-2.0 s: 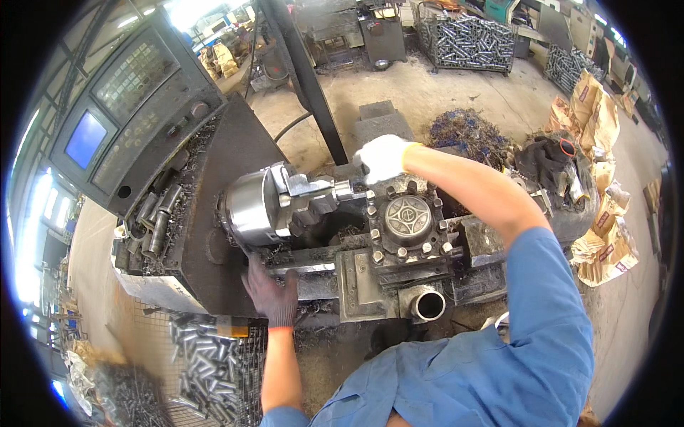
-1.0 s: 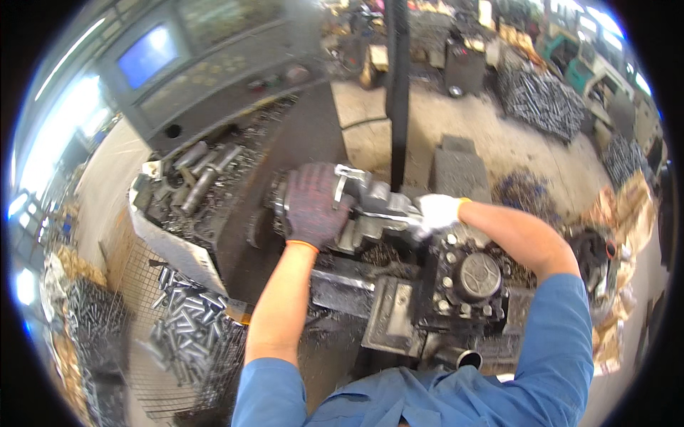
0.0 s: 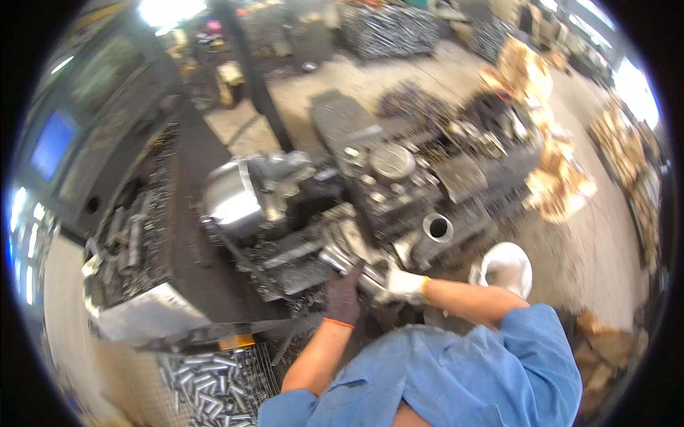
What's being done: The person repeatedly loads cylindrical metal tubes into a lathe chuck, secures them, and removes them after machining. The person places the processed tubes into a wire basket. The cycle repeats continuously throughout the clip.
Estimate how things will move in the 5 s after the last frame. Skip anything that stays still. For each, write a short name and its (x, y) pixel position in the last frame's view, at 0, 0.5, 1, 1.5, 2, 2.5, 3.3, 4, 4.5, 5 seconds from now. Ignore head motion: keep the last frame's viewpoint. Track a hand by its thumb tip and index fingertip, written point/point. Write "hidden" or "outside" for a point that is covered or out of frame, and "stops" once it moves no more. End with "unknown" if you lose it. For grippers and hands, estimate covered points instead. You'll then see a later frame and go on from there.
machined steel tube: (361, 271) (502, 273) hidden hidden hidden hidden hidden hidden hidden hidden
machined steel tube: (432, 237) (432, 237) (350, 299) (305, 243) (329, 155) (317, 163) (313, 162) hidden hidden hidden
steel half sleeve: (342, 264) (337, 298) (338, 308) (306, 254) (335, 162) hidden hidden hidden hidden hidden
steel half sleeve: (370, 272) (354, 264) (354, 264) (317, 241) (332, 155) hidden hidden hidden hidden hidden
left hand: (355, 263)/(350, 252) (314, 277)/(339, 273) (326, 282)/(340, 277) (278, 254)/(294, 234) (293, 315)/(292, 308) (237, 362)/(249, 358) (178, 177)/(146, 162) (386, 408)/(385, 408) (551, 405)/(548, 400) (569, 387)/(560, 396)
right hand: (377, 297)/(380, 292) (504, 289)/(507, 281) (369, 290)/(359, 264) (318, 277)/(323, 243) (347, 153)/(337, 142) (337, 174)/(330, 161) (408, 229)/(397, 218) (367, 331)/(357, 330) outside outside

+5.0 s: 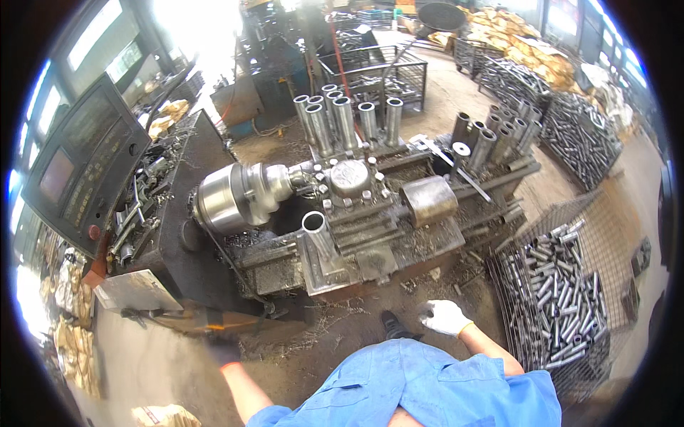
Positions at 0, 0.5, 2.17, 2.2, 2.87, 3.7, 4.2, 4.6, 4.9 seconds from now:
machined steel tube: (298, 174) (298, 174) (298, 174) (298, 174) (300, 183) (321, 169) (293, 267) (334, 288) (374, 242)
steel half sleeve: hidden hidden hidden hidden hidden (330, 175) (300, 277) (310, 302) (315, 267)
steel half sleeve: hidden hidden hidden hidden hidden (328, 166) (311, 267) (333, 269) (328, 266)
left hand: (205, 333)/(216, 327) (317, 340)/(322, 343) (304, 225)/(294, 212) (310, 221)/(301, 211) (246, 172)/(236, 157) (251, 173)/(232, 167) (288, 257)/(287, 246) (288, 285)/(302, 279) (324, 261)/(301, 244)
right hand: (418, 319)/(418, 308) (335, 166)/(330, 143) (301, 155)/(296, 146) (301, 160)/(296, 150) (315, 192)/(304, 178) (338, 171)/(344, 160) (314, 292)/(329, 279) (348, 320)/(346, 306) (369, 271)/(367, 249)

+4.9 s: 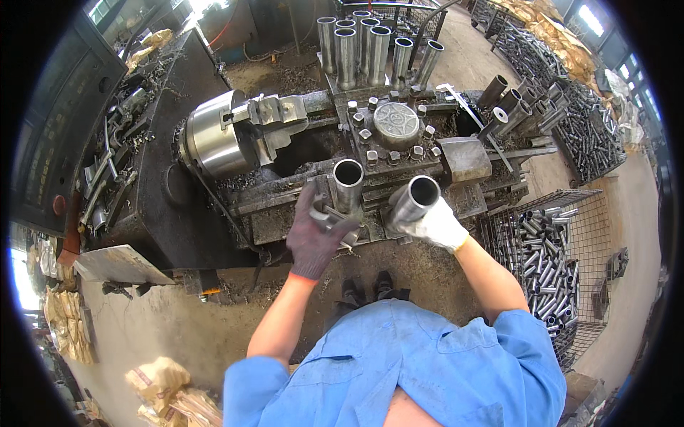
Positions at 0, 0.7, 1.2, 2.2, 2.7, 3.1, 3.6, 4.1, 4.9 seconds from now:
machined steel tube: (413, 204) (413, 208) (413, 208) (413, 208) (413, 208) (413, 208) (410, 209) (328, 415) outside
machined steel tube: (346, 185) (264, 225) (311, 81) (307, 105) (317, 108) (317, 108) (317, 108) hidden hidden
steel half sleeve: (332, 222) (263, 236) (320, 93) hidden hidden hidden hidden hidden hidden
steel half sleeve: (348, 221) (319, 207) (318, 78) hidden hidden hidden hidden hidden hidden
left hand: (345, 216)/(316, 193) (227, 206)/(260, 194) (250, 139)/(225, 97) (201, 312)/(214, 313) (139, 261)/(117, 259) (88, 174)/(67, 164) (353, 329)/(348, 329) (371, 417)/(369, 414) (519, 405)/(516, 399)
right hand: (397, 232)/(396, 207) (325, 221)/(329, 207) (351, 92)/(334, 68) (317, 122)/(303, 101) (461, 129)/(461, 118) (471, 198)/(470, 184) (404, 226)/(401, 218) (343, 403)/(330, 396) outside

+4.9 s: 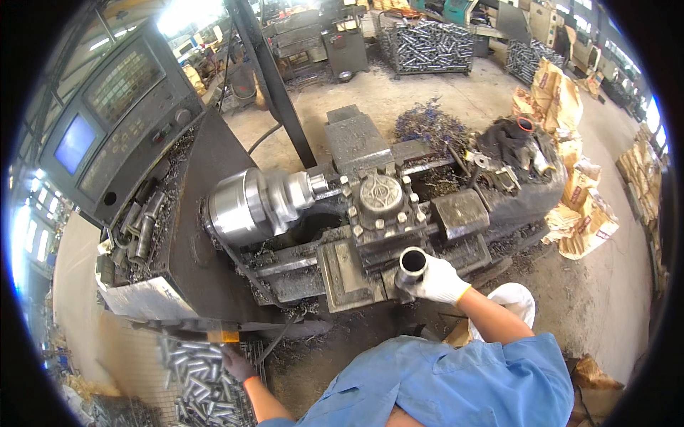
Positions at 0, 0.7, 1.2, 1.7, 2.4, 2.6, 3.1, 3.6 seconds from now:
machined steel tube: (316, 185) (316, 185) (316, 185) (316, 185) (320, 186) (330, 183) (310, 267) (408, 311)
steel half sleeve: hidden hidden hidden hidden hidden (337, 191) (320, 268) (332, 311)
steel half sleeve: hidden hidden hidden hidden hidden (334, 181) (336, 261) (361, 284)
left hand: (221, 345)/(226, 343) (252, 266)/(227, 253) (248, 192)/(227, 175) (256, 185)/(238, 168) (260, 199)/(235, 179) (267, 213)/(239, 194) (326, 271)/(329, 245) (311, 290)/(334, 287)
right hand: (402, 284)/(407, 261) (330, 187)/(335, 185) (366, 114)/(367, 112) (353, 170)/(355, 172) (336, 200)/(343, 196) (354, 195)/(352, 180) (329, 289)/(338, 283) (431, 341)/(436, 334)

